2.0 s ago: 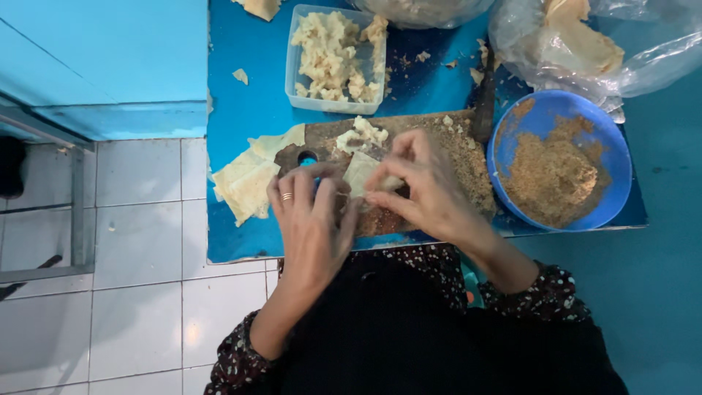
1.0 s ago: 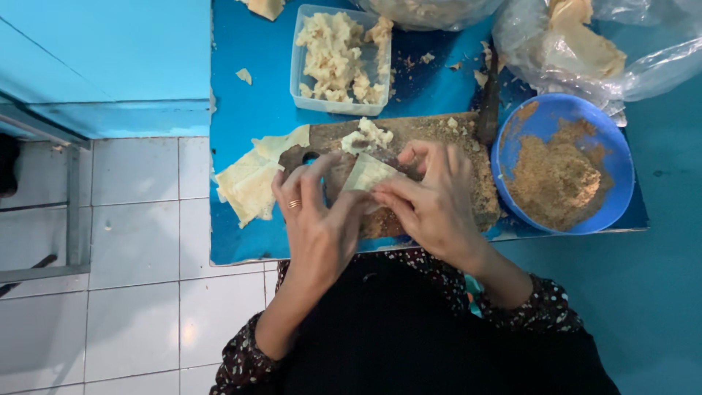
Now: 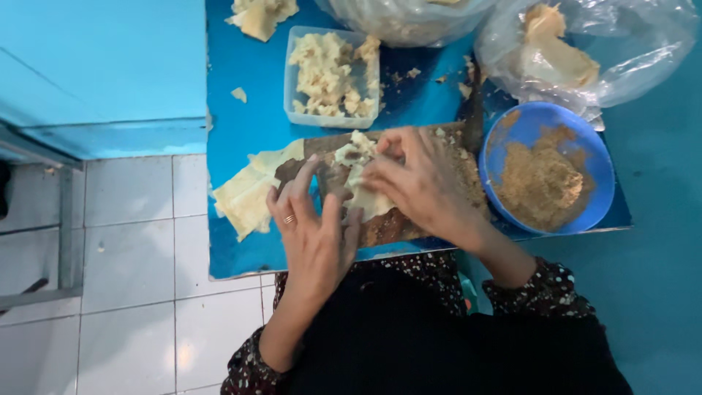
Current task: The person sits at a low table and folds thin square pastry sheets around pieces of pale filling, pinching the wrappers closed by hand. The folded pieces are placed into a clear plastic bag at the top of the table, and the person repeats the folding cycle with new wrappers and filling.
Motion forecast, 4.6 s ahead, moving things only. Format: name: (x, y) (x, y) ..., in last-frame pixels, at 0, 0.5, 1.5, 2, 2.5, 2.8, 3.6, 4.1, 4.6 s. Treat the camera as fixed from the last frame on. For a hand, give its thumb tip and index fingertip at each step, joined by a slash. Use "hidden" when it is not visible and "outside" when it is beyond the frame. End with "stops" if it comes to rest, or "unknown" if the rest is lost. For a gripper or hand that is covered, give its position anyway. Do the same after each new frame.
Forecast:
thin pale pastry wrapper: (363, 169) (410, 151) hidden hidden hidden hidden hidden hidden hidden
thin pale pastry wrapper: (369, 200) (369, 200) (369, 200) (369, 200) (369, 200) (369, 200) (367, 190) (366, 187) (359, 177)
left hand: (356, 213)/(343, 196) (354, 213)/(350, 199) (341, 217)/(328, 207) (338, 232)/(319, 219) (340, 225)/(336, 220) (343, 222)/(339, 217) (358, 210)/(357, 197) (358, 219)/(356, 206) (354, 196)/(348, 191)
right hand: (367, 187)/(372, 173) (425, 156)/(409, 153) (539, 75)/(541, 64) (517, 222)/(487, 198) (499, 182)/(518, 156) (382, 213)/(383, 192) (387, 206)/(390, 197) (382, 212)/(378, 199) (372, 195)/(377, 187)

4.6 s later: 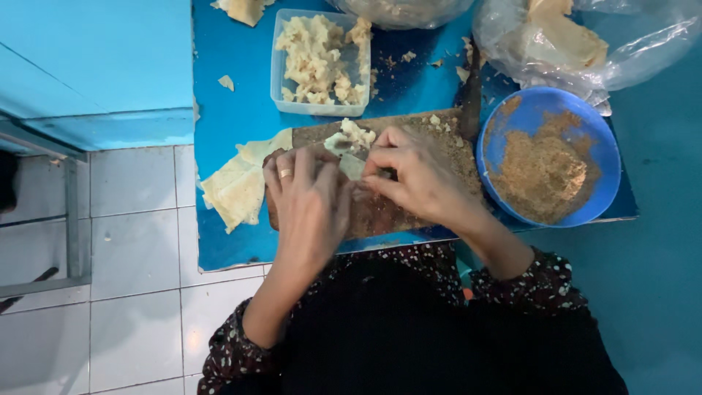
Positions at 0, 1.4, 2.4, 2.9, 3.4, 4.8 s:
thin pale pastry wrapper: (352, 167) (350, 165) (420, 87) hidden hidden hidden
left hand: (348, 186)/(341, 181) (339, 180)/(343, 153) (347, 185)/(331, 163) (344, 182)/(339, 166) (332, 186)/(322, 168) (347, 187)/(345, 166)
right hand: (367, 185)/(372, 176) (362, 175)/(367, 165) (431, 93)/(433, 79) (554, 53)/(542, 48) (519, 204)/(500, 187) (391, 188)/(379, 169)

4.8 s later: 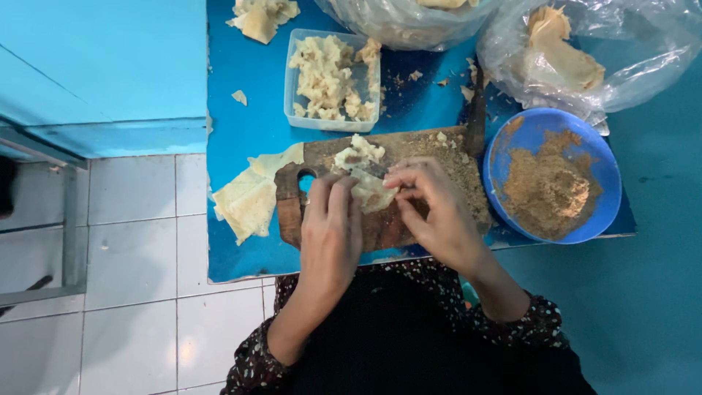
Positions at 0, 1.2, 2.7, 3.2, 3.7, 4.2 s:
thin pale pastry wrapper: (373, 191) (361, 181) (364, 185) (362, 149) (362, 222) (358, 218)
left hand: (354, 201)/(353, 180) (360, 207)/(347, 196) (356, 203)/(353, 194) (339, 168)/(338, 155) (350, 233)/(343, 225) (343, 233)/(347, 213)
right hand: (396, 201)/(385, 183) (372, 194)/(375, 184) (379, 197)/(377, 184) (374, 156)/(376, 146) (377, 227)/(381, 217) (362, 223)/(362, 210)

